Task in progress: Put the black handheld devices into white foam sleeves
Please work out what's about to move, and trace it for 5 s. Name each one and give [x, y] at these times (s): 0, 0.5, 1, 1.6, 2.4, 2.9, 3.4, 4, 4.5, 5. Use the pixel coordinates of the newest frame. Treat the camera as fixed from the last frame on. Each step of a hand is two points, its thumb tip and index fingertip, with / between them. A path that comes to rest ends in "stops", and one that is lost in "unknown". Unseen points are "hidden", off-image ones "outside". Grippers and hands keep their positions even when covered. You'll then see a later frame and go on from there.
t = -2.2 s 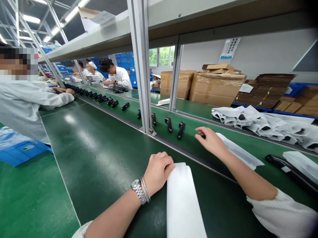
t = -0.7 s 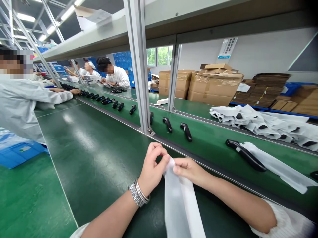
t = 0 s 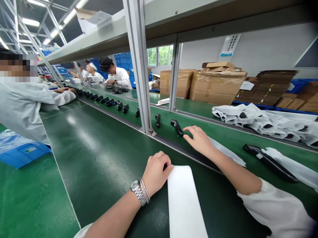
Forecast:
black handheld device: [177, 128] [180, 128] [185, 148] [179, 195] hidden hidden hidden hidden hidden hidden
white foam sleeve: [185, 202] [185, 202] [186, 205] [181, 205] [279, 172] stops
black handheld device: hidden hidden hidden [153, 119] [153, 119] [153, 119] [169, 127] [175, 136] [177, 150] [179, 150]
left hand: [171, 166]/[170, 169] [172, 163]/[170, 171] [178, 167]/[177, 171] [169, 157]/[170, 163] [171, 166]/[169, 174] [174, 165]/[170, 173] [170, 164]/[173, 166] [176, 168]/[172, 169] [177, 168]/[175, 169] [177, 169]/[177, 171]
right hand: [186, 135]/[184, 132] [183, 131]/[183, 124] [182, 154]/[189, 132] [174, 175]/[170, 179] [187, 133]/[185, 128] [163, 134]/[159, 126] [175, 135]/[178, 135] [179, 137]/[183, 124] [180, 150]/[187, 134] [181, 149]/[188, 131]

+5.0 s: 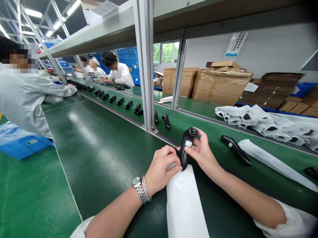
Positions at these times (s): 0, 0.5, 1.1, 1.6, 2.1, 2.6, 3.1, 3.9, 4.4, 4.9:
black handheld device: [187, 147] [190, 144] [188, 145] [175, 221] [157, 224] [146, 223] [199, 142] [155, 203] hidden hidden
white foam sleeve: [185, 202] [185, 202] [185, 204] [159, 206] [157, 173] [154, 183] [149, 217] [154, 214] [271, 210] [266, 148]
left hand: [180, 166]/[180, 168] [183, 168]/[183, 170] [184, 169]/[186, 172] [171, 152]/[173, 157] [160, 145]/[161, 149] [164, 149]/[163, 152] [182, 179]/[163, 176] [168, 148]/[163, 158] [172, 160]/[165, 166] [179, 172]/[174, 176]
right hand: [185, 146]/[193, 129] [189, 143]/[197, 128] [188, 143]/[195, 130] [175, 163]/[173, 169] [157, 215]/[158, 200] outside/[151, 226] [208, 127]/[208, 118] [168, 162]/[164, 164] [223, 140]/[218, 157] [264, 140]/[260, 139]

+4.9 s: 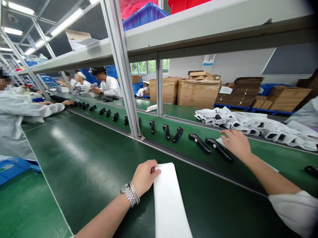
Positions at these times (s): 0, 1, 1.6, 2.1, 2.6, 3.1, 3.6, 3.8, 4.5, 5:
white foam sleeve: [222, 141] [234, 150] [234, 150] [234, 150] [234, 150] [234, 150] hidden hidden hidden hidden
black handheld device: [200, 143] [175, 141] hidden hidden hidden hidden hidden hidden hidden hidden
white foam sleeve: [170, 200] [167, 193] [174, 170] [243, 149] stops
black handheld device: [167, 132] [167, 132] [167, 132] [187, 136] [171, 141] [161, 148] [162, 150] [160, 175] hidden hidden
white foam sleeve: hidden hidden [166, 195] [166, 195] [166, 194] [165, 193] [167, 189] [162, 184] [182, 180] [232, 151]
left hand: [158, 170]/[154, 174] [163, 163]/[162, 165] [154, 152]/[154, 156] [156, 159]/[155, 166] [161, 162]/[160, 165] [165, 164]/[165, 168] [162, 160]/[162, 164] [159, 157]/[160, 162] [158, 156]/[158, 161] [156, 161]/[155, 167]
right hand: [223, 135]/[221, 135] [173, 140]/[182, 128] [171, 145]/[167, 149] [189, 139]/[190, 134] [172, 141]/[181, 127] [164, 148]/[163, 141] [162, 155]/[162, 145] [161, 152]/[156, 154] [169, 158]/[169, 164] [196, 138]/[198, 134]

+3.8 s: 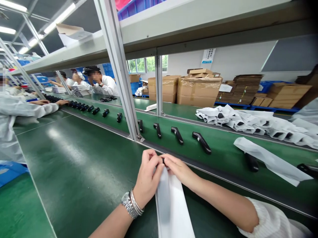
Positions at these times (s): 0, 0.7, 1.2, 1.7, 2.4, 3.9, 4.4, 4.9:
white foam sleeve: [167, 202] [192, 196] [252, 159] [252, 159] [252, 159] hidden hidden hidden
black handheld device: [177, 135] [177, 135] [177, 135] [175, 144] hidden hidden hidden hidden
white foam sleeve: hidden [170, 205] [170, 205] [169, 204] [181, 186] [222, 159] stops
black handheld device: [141, 125] [141, 125] [141, 125] [141, 125] [141, 125] [159, 203] hidden hidden
white foam sleeve: hidden hidden hidden hidden [169, 207] [158, 205] [193, 153] [197, 146]
black handheld device: hidden hidden hidden hidden hidden [144, 130] [144, 130] [150, 129]
left hand: [162, 164]/[163, 169] [160, 162]/[160, 167] [158, 167]/[157, 174] [161, 169]/[162, 172] [155, 158]/[154, 163] [155, 161]/[154, 165] [158, 174]/[155, 174] [156, 166]/[155, 173]
right hand: [163, 157]/[157, 159] [173, 164]/[173, 171] [200, 140]/[201, 134] [176, 147]/[185, 128] [171, 150]/[169, 155] [156, 167]/[153, 169] [181, 131]/[181, 133] [156, 134]/[155, 133]

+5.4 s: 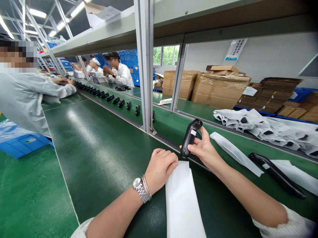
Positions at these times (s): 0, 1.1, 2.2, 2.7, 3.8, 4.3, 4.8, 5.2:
white foam sleeve: [183, 200] [190, 134] [302, 171] stops
black handheld device: hidden hidden [158, 118] [158, 118] [158, 118] [158, 118] [158, 118] [187, 129]
left hand: [177, 161]/[176, 166] [169, 155]/[171, 158] [174, 164]/[176, 165] [175, 165]/[176, 167] [175, 167]/[177, 168] [174, 167]/[176, 168] [173, 164]/[173, 168] [174, 162]/[174, 169]
right hand: [189, 145]/[199, 124] [193, 117]/[191, 117] [185, 150]/[180, 151] [185, 150]/[181, 152] [185, 151]/[181, 152] [185, 150]/[181, 152] [185, 151]/[181, 153] [186, 133]/[188, 127]

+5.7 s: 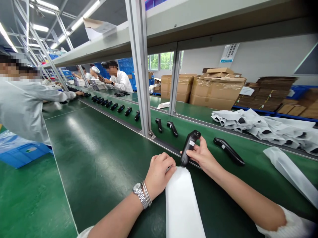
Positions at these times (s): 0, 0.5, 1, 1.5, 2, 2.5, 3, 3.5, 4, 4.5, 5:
black handheld device: [189, 147] [190, 146] [172, 197] hidden hidden hidden hidden hidden hidden hidden hidden
white foam sleeve: [183, 202] [183, 203] [167, 203] [219, 152] [263, 166] stops
black handheld device: [159, 125] [159, 125] [159, 125] [159, 125] [181, 132] [183, 148] [177, 200] hidden hidden hidden hidden
white foam sleeve: hidden hidden hidden [182, 202] [182, 202] [182, 202] [176, 203] [195, 170] [208, 147] stops
black handheld device: hidden hidden hidden hidden [153, 123] [153, 123] [153, 123] [153, 123] [169, 130] [173, 133] [175, 148]
left hand: [175, 167]/[175, 170] [178, 169]/[180, 173] [170, 158]/[171, 164] [173, 174]/[170, 171] [172, 165]/[172, 171] [173, 165]/[172, 169] [173, 162]/[174, 167] [171, 167]/[167, 167] [170, 164]/[168, 172] [168, 164]/[168, 167] [176, 168]/[176, 170]
right hand: [187, 150]/[196, 134] [188, 146]/[198, 133] [172, 170]/[172, 173] [214, 129]/[212, 133] [181, 136]/[183, 131] [182, 151]/[189, 132] [178, 158]/[171, 159] unknown

